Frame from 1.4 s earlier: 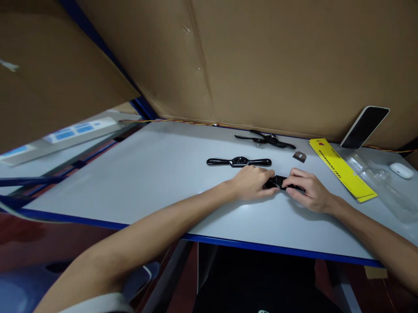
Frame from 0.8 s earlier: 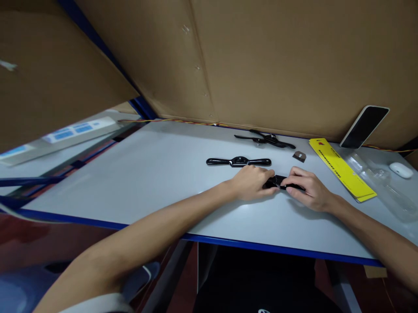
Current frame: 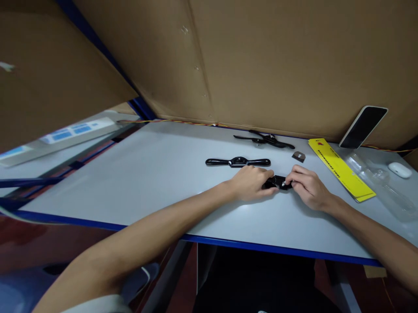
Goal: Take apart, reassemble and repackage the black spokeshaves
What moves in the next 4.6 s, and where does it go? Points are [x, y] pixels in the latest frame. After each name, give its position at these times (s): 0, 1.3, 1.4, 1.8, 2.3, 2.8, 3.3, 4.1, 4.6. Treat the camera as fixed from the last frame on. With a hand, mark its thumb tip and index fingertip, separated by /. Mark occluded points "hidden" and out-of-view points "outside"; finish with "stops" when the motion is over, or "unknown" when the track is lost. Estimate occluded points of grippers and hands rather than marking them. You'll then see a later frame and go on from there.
black cap plate: hidden hidden hidden hidden [283, 183] [281, 183] [278, 183] [275, 193] [275, 193]
small silver screw: [284, 183] [280, 186] [281, 186] [286, 183] [292, 173] [295, 171] [294, 172] hidden hidden
left hand: [277, 189]/[267, 184] [277, 189]/[267, 183] [277, 189]/[267, 184] [277, 188]/[267, 184] [276, 184]/[267, 183] [273, 180]/[266, 181] [271, 177]/[267, 181] [275, 177]/[266, 180] [272, 171]/[262, 179]
right hand: [293, 181]/[285, 187] [285, 187]/[280, 189] [286, 187]/[282, 190] [289, 187]/[285, 185] [293, 173]/[292, 176] [297, 169]/[298, 172] [284, 189]/[281, 184] [287, 182]/[289, 179] [309, 155]/[302, 161]

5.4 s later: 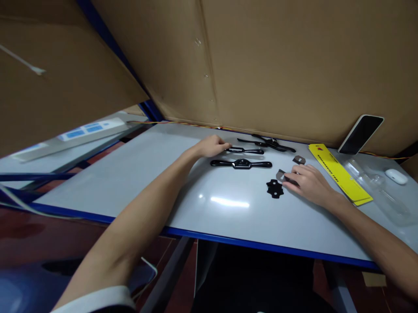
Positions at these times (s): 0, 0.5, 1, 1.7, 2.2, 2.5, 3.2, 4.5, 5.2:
black spokeshave: [236, 150] [239, 151] [241, 153] stops
black spokeshave: [262, 144] [262, 144] [262, 144] [262, 144] [259, 146] [258, 146] [258, 147] [253, 144] [269, 164]
steel spokeshave blade: [281, 176] [280, 176] [293, 167] [309, 157] [300, 156] [299, 158] stops
left hand: [232, 145]/[220, 153] [234, 148]/[225, 154] [235, 148]/[226, 154] [249, 153]/[249, 146] [248, 152]/[248, 148] [248, 152]/[249, 150] [248, 151]/[250, 152] [244, 146]/[240, 141] [253, 156]/[251, 156]
right hand: [283, 183]/[286, 182] [283, 181]/[283, 183] [293, 180]/[284, 178] [315, 158]/[307, 153] [306, 157]/[299, 153] [305, 159]/[297, 156] [306, 164]/[293, 158] [298, 165]/[296, 166] [291, 181]/[284, 177]

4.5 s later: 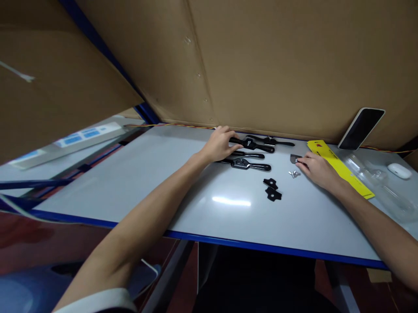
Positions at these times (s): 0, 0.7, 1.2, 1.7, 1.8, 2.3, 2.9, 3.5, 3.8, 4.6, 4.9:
black spokeshave: [249, 143] [264, 163] [276, 173] [279, 182] [278, 183] [276, 187] [278, 189] stops
left hand: [242, 145]/[238, 140] [249, 155]/[248, 156] [266, 168]/[255, 175] [273, 178]/[258, 185] [274, 179]/[259, 187] [274, 181]/[261, 189] stops
right hand: [297, 163]/[295, 164] [289, 180]/[282, 176] [292, 176]/[292, 177] [287, 183]/[287, 182] [283, 185]/[286, 184] [283, 187]/[283, 186] [279, 185]/[281, 182] [281, 184]/[282, 184] [285, 187]/[283, 184] [284, 186]/[283, 184] [284, 181]/[283, 185]

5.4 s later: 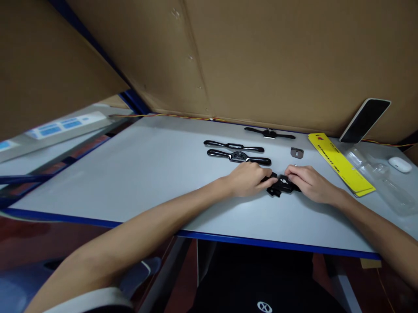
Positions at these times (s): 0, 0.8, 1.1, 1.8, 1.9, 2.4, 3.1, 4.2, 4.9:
left hand: [275, 179]/[264, 182] [274, 181]/[284, 172] [276, 180]/[285, 177] stops
right hand: [288, 175]/[289, 183] [287, 172]/[291, 178] [287, 174]/[288, 176] [281, 178]/[287, 175] [279, 179]/[286, 175] [286, 181]/[286, 172] [285, 178]/[284, 173] [285, 183]/[285, 174] [284, 184]/[283, 175]

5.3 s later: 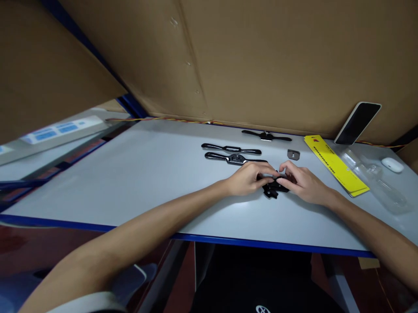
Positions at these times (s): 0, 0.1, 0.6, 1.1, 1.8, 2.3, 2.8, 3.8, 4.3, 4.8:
steel spokeshave blade: hidden hidden hidden hidden hidden hidden hidden [279, 179] [284, 172] [300, 151]
black cap plate: hidden hidden hidden hidden [279, 185] [279, 185] [279, 185] [290, 203] stops
left hand: [272, 179]/[281, 178] [272, 179]/[281, 178] [272, 179]/[281, 178] [272, 178]/[281, 178] [272, 178]/[281, 177] [273, 180]/[280, 177] [273, 178]/[280, 177] [272, 178]/[281, 177] [272, 178]/[281, 163] [270, 178]/[278, 174]
right hand: [279, 180]/[280, 176] [277, 180]/[280, 175] [281, 183]/[279, 175] [274, 181]/[280, 175] [283, 180]/[282, 177] [283, 185]/[282, 180] [285, 183]/[285, 186] [287, 176]/[286, 175] [289, 166]/[291, 171] [304, 148]/[306, 152]

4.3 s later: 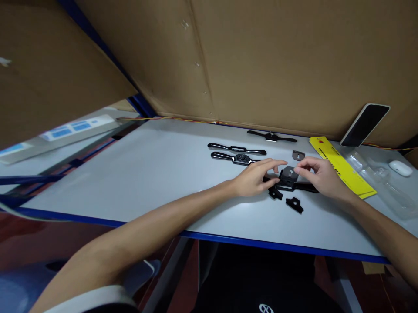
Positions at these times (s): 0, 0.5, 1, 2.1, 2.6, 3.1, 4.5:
black spokeshave: [285, 184] [285, 184] [285, 184] [285, 184] [271, 162] [240, 143] [241, 142]
steel spokeshave blade: [290, 173] [306, 152] [298, 153] stops
black cap plate: [295, 204] [295, 204] [295, 204] [295, 204] [295, 204] [296, 205] [291, 185]
left hand: [277, 179]/[286, 164] [275, 179]/[283, 175] [276, 180]/[283, 178] [275, 180]/[265, 182] [261, 152]/[252, 159] [231, 134]/[226, 144] [238, 129]/[236, 135]
right hand: [294, 167]/[296, 173] [309, 149]/[311, 153] [304, 155]/[301, 156] [299, 189]/[309, 188] [295, 172]/[306, 181] [294, 197]/[315, 197] [296, 172]/[304, 181]

